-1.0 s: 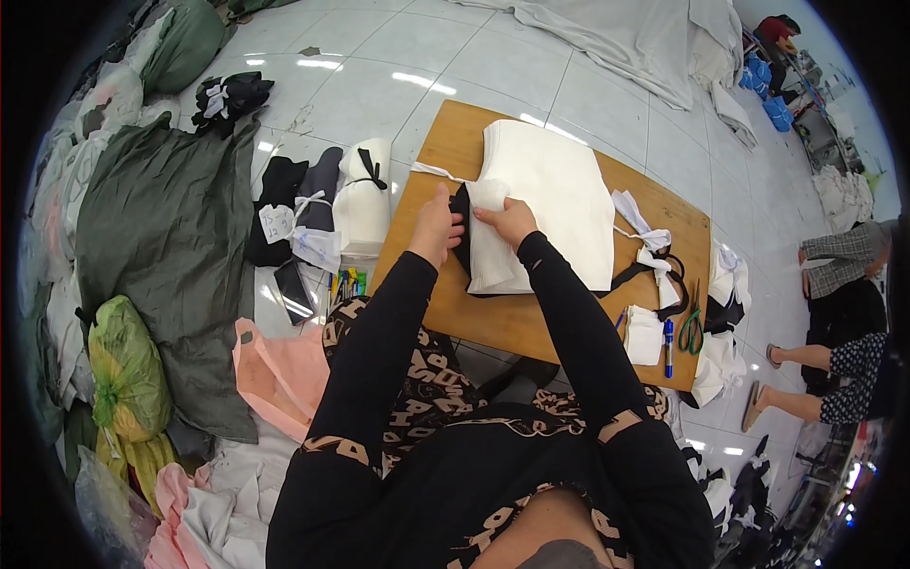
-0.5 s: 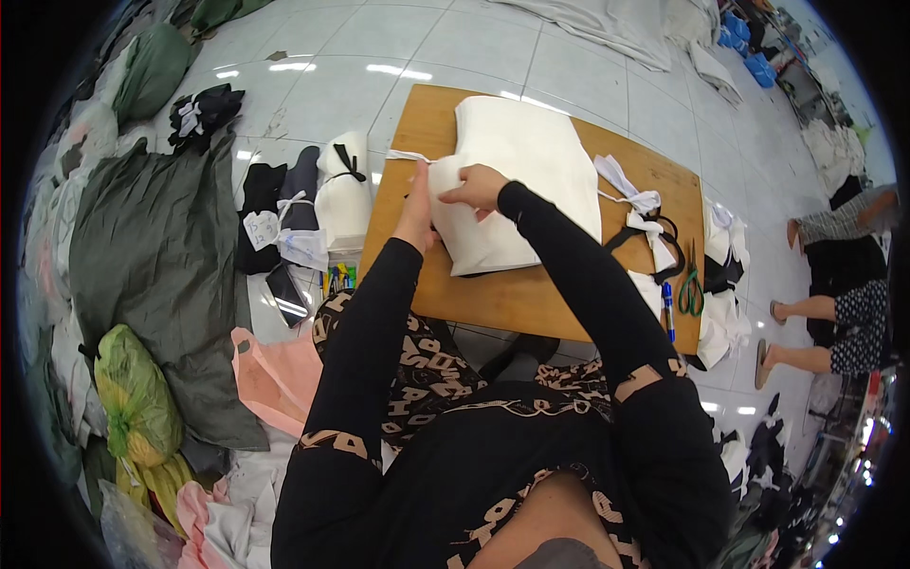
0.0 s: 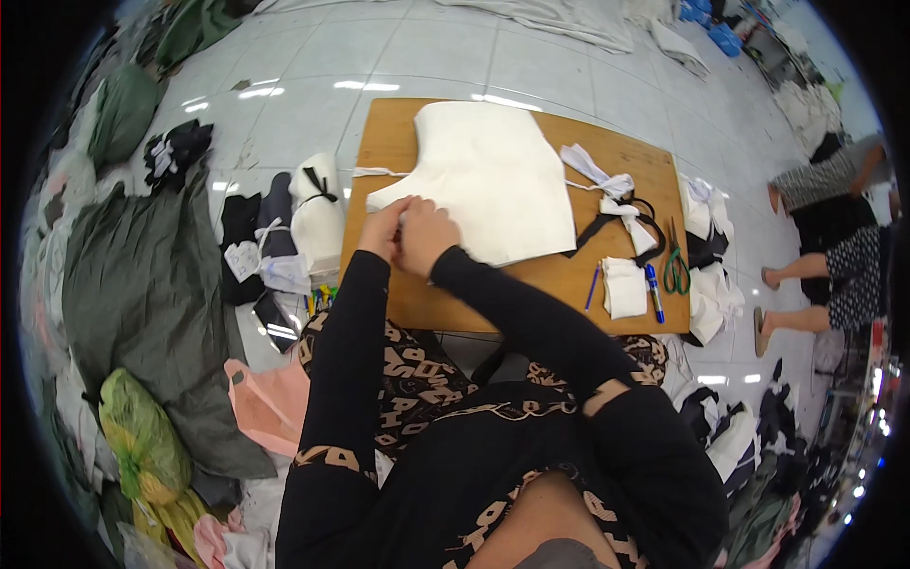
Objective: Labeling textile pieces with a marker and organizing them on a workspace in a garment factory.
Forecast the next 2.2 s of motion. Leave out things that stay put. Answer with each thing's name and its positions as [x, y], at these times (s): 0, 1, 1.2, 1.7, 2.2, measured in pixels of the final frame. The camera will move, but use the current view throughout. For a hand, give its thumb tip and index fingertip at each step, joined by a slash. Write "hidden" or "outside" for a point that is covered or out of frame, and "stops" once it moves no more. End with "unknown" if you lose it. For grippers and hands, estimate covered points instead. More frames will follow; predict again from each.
stack of white fabric pieces: [483, 182] [515, 169] [524, 169] [527, 169] [481, 191]
left hand: [415, 197]/[421, 202] [489, 183]/[474, 172] [494, 167]/[484, 173] [481, 125]/[469, 125] [420, 135]/[411, 148]
right hand: [412, 241]/[429, 205] [522, 192]/[530, 167] [494, 204]/[510, 190] [519, 222]/[517, 182] [484, 250]/[484, 191]

